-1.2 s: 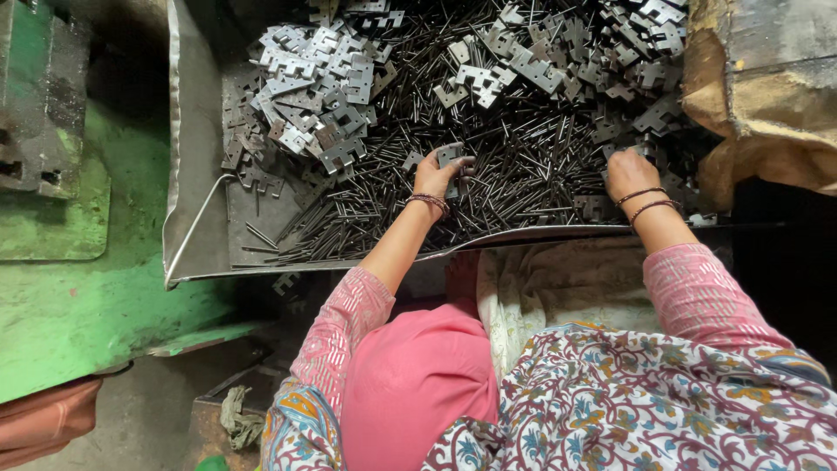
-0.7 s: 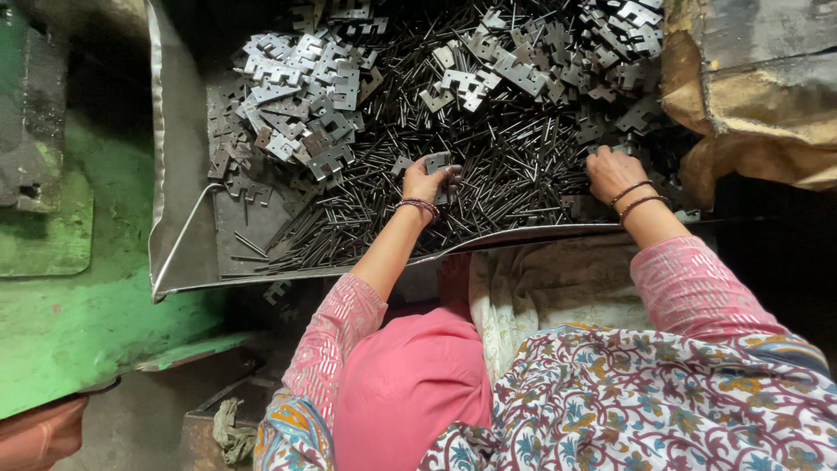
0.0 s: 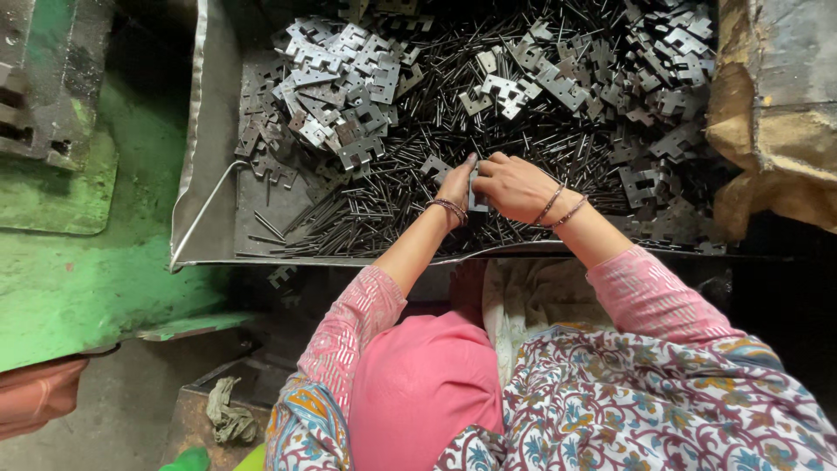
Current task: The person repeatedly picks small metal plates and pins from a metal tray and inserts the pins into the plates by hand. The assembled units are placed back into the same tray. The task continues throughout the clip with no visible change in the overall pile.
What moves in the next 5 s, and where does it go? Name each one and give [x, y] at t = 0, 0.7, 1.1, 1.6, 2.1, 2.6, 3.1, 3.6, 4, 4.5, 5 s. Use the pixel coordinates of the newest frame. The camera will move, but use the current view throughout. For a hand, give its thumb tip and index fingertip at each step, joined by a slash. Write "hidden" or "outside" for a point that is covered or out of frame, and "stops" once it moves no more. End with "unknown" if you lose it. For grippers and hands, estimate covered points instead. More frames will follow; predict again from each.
notched metal hinge plate: [473, 170] [480, 167] [475, 154] [496, 154] outside hidden hidden hidden hidden outside hidden
notched metal hinge plate: [479, 187] [491, 171] [492, 164] [502, 166] outside hidden hidden hidden hidden outside hidden
left hand: [474, 154]/[487, 163] [485, 164]/[493, 163] [479, 162]/[483, 148] [469, 145]/[489, 144] [481, 150]/[500, 156] [497, 162]/[504, 165] [341, 147]/[341, 139] [182, 222]/[178, 216] [160, 234]/[156, 226] [95, 234]/[85, 213] [128, 227]/[115, 214]
right hand: [488, 196]/[483, 189] [502, 167]/[495, 150] [487, 188]/[494, 158] [507, 176]/[505, 155] outside [753, 122]/[768, 94] [538, 218]/[537, 209] [544, 219]/[544, 209] [542, 216]/[542, 207] [544, 215]/[544, 206] [539, 199]/[541, 192]

